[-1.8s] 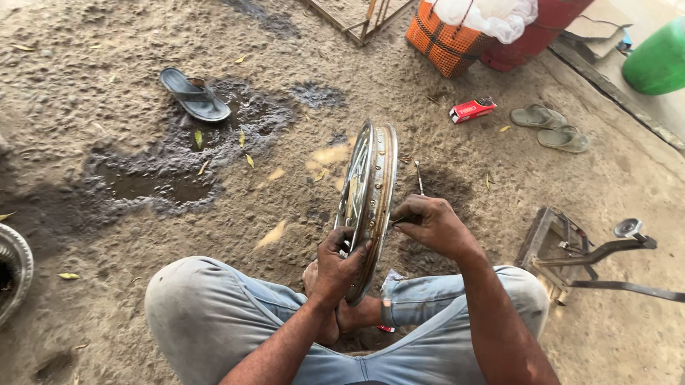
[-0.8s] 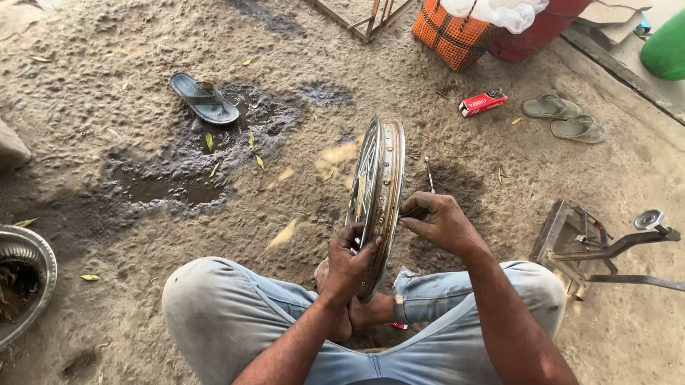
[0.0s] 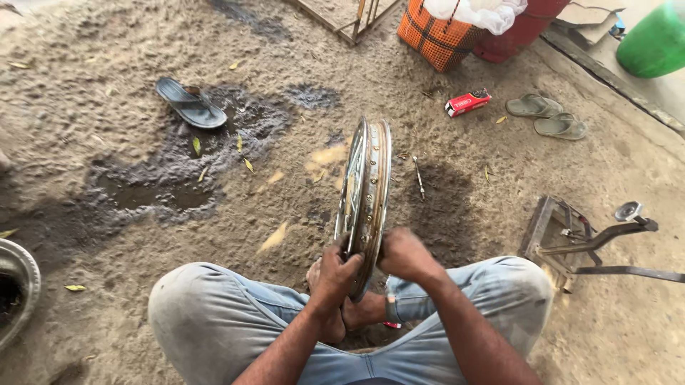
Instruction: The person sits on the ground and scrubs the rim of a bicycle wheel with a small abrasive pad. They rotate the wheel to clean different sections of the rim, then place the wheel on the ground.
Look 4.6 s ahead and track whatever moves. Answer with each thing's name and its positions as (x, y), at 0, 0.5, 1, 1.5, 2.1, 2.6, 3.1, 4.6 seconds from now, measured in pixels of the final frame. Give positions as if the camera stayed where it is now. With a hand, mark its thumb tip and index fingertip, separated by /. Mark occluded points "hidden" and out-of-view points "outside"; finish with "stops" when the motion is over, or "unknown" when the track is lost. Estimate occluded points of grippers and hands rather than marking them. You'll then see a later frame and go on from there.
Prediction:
left hand: (361, 255)/(361, 237) (360, 257)/(355, 238) (358, 260)/(362, 252) (358, 261)/(362, 247) (359, 261)/(363, 247) (358, 259)/(358, 243) (357, 258)/(357, 243) (376, 234)/(368, 228)
right hand: (379, 252)/(380, 249) (380, 243)/(384, 235) (382, 260)/(379, 253) (391, 253)/(384, 243) (388, 252)/(383, 241) (382, 254)/(382, 247) (374, 256)/(371, 254) (380, 239)/(386, 243)

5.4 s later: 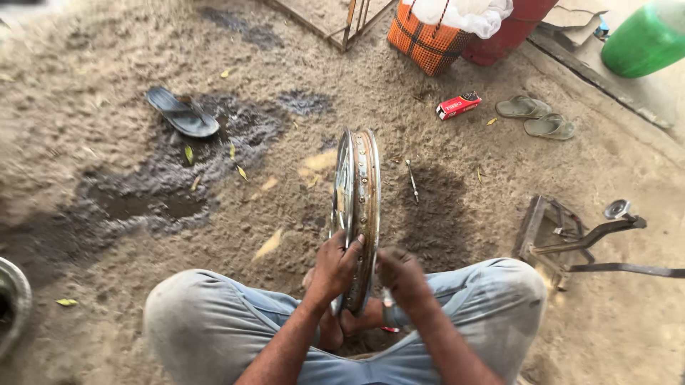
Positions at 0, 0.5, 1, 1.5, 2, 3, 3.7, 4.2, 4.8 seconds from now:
small metal hand tool: hidden hidden hidden hidden hidden (393, 246) (390, 252) (393, 249) (388, 269)
left hand: (361, 237)/(359, 241) (344, 238)/(347, 237) (349, 234)/(350, 235) (352, 235)/(352, 235) (356, 242)/(357, 241) (364, 247)/(358, 234) stops
right hand: (381, 249)/(386, 262) (365, 259)/(366, 268) (366, 205)/(363, 208) (374, 210)/(373, 215) (380, 260)/(377, 267) (405, 248)/(402, 255) (393, 251)/(396, 254) (403, 238)/(403, 254) (384, 219)/(375, 227)

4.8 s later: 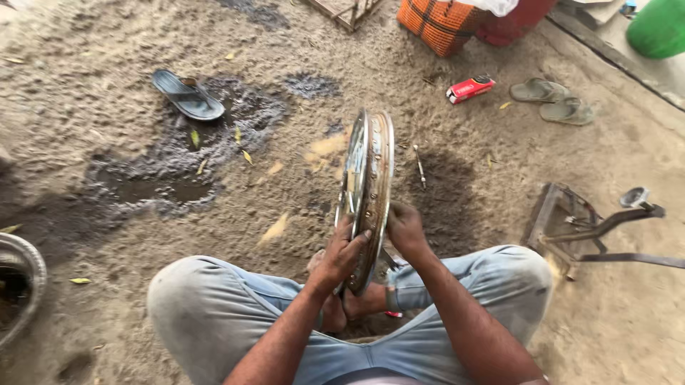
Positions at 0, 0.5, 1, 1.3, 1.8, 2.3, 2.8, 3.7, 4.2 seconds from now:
small metal hand tool: (392, 255) (391, 295) (392, 291) (393, 289) hidden hidden hidden hidden hidden
left hand: (367, 233)/(368, 225) (362, 229)/(359, 218) (365, 229)/(366, 225) (360, 225)/(357, 211) (355, 227)/(356, 216) (360, 229)/(360, 219) (359, 224)/(363, 214) stops
right hand: (388, 205)/(379, 213) (382, 251)/(383, 268) (387, 226)/(392, 211) (387, 235)/(384, 253) (359, 283)/(372, 264) (382, 175)/(378, 183) (376, 259)/(371, 276) (381, 262)/(375, 274) (377, 173)/(370, 173)

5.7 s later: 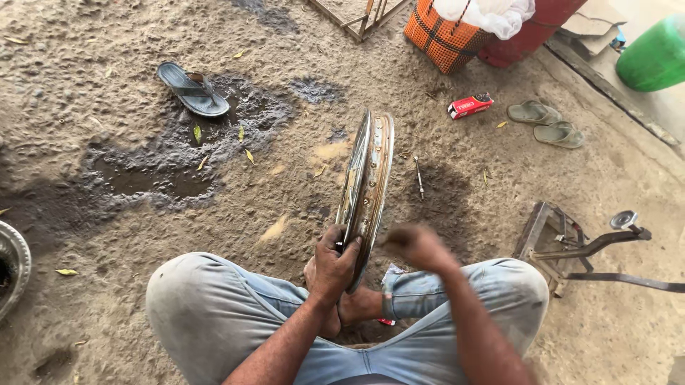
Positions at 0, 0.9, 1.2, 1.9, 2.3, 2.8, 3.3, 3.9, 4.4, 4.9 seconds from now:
small metal hand tool: hidden (391, 218) hidden hidden hidden (386, 241) hidden hidden hidden hidden
left hand: (358, 241)/(354, 235) (358, 238)/(358, 231) (362, 236)/(359, 228) (362, 235)/(357, 224) (363, 233)/(360, 227) (355, 256)/(353, 229) stops
right hand: (380, 252)/(381, 245) (391, 227)/(389, 220) (366, 251)/(362, 244) (388, 230)/(387, 222) (366, 248)/(367, 248) (381, 242)/(379, 236) (385, 245)/(381, 236) (392, 248)/(387, 242) (385, 248)/(379, 240) (377, 250)/(379, 245)

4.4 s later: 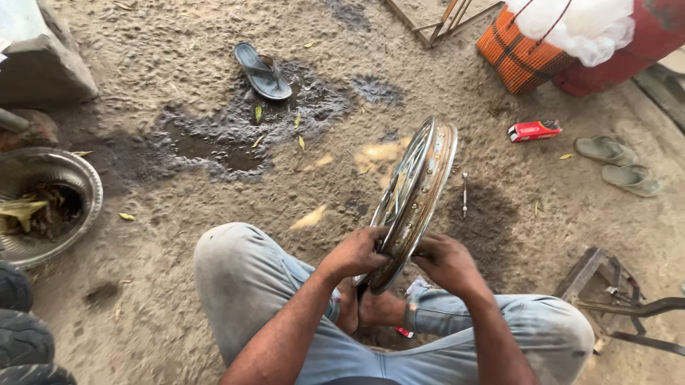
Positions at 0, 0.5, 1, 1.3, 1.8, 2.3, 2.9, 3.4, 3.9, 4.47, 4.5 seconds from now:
spoked metal wheel rim: (411, 203) (410, 204) (409, 205) (407, 207) (387, 237) (402, 232) stops
left hand: (386, 262)/(392, 235) (387, 261)/(391, 235) (385, 261)/(389, 236) (382, 262)/(379, 257) (396, 243)/(399, 244) (413, 257)/(407, 252) (412, 252)/(414, 249) (409, 245)/(409, 241) (409, 246)/(405, 241) (411, 247)/(400, 232) (411, 247)/(398, 232)
right hand: (416, 261)/(412, 251) (408, 260)/(410, 256) (395, 262)/(391, 255) (414, 268)/(415, 261) (408, 262)/(410, 257) (414, 262)/(420, 257) (417, 259)/(420, 254) (417, 262)/(423, 270) (411, 259)/(411, 266) (413, 253)/(414, 258) (414, 252)/(414, 256)

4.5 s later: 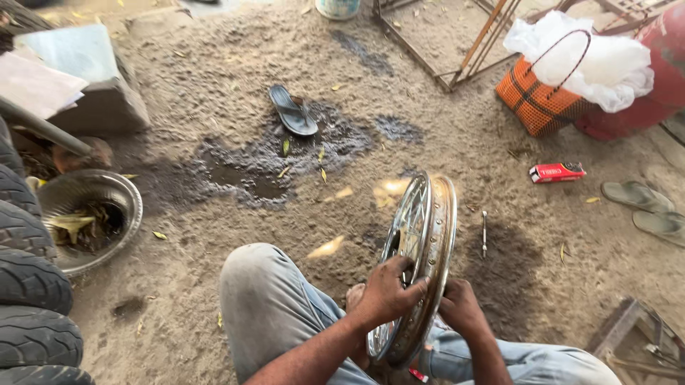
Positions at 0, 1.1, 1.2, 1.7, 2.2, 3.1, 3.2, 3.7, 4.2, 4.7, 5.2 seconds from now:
spoked metal wheel rim: (415, 267) (414, 265) (416, 262) (417, 263) (416, 266) (418, 266) (421, 263) (426, 261) (425, 260) (424, 258) (425, 244)
left hand: (425, 281)/(412, 266) (421, 283)/(415, 275) (424, 279)/(427, 269) (429, 283)/(427, 270) (429, 286)/(419, 287) (426, 297)/(420, 289) (430, 297)/(427, 291) (441, 286)/(433, 283) (441, 286)/(433, 283) (441, 297)/(436, 283) (450, 296)/(445, 282)
right hand: (429, 288)/(429, 293) (440, 224)/(432, 212) (451, 221)/(438, 218) (449, 305)/(440, 325) (448, 303)/(443, 326) (467, 284)/(459, 301) (469, 292)/(461, 311) (477, 282)/(472, 281) (460, 293)/(459, 300) (452, 284)/(472, 258) (425, 259)/(448, 231)

